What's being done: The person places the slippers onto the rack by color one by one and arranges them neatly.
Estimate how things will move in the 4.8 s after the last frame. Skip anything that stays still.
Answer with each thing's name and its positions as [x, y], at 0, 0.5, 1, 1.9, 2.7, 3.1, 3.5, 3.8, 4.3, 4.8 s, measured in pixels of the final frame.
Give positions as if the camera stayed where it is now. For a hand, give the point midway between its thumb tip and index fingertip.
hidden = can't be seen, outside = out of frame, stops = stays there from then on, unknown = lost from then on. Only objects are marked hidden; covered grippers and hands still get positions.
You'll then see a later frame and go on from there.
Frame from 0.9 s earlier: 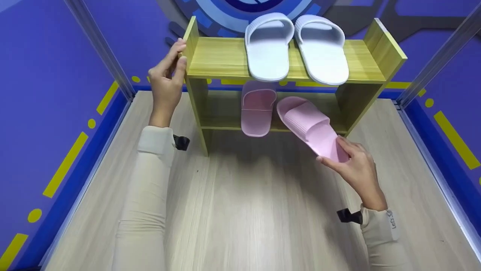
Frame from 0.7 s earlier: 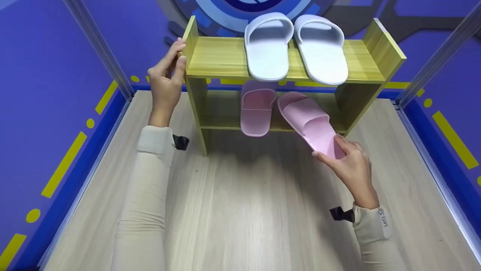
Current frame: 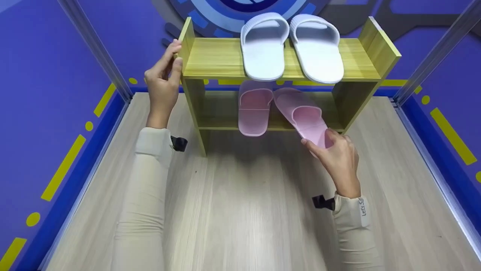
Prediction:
pink slipper: [302, 117] [301, 115] [299, 117] [298, 119] [295, 113] [295, 114] [294, 113] [292, 111] [292, 109] hidden
right hand: [316, 143] [312, 141] [311, 140] [310, 140] [302, 136] [302, 138] [299, 137] [297, 134] [296, 132] unknown

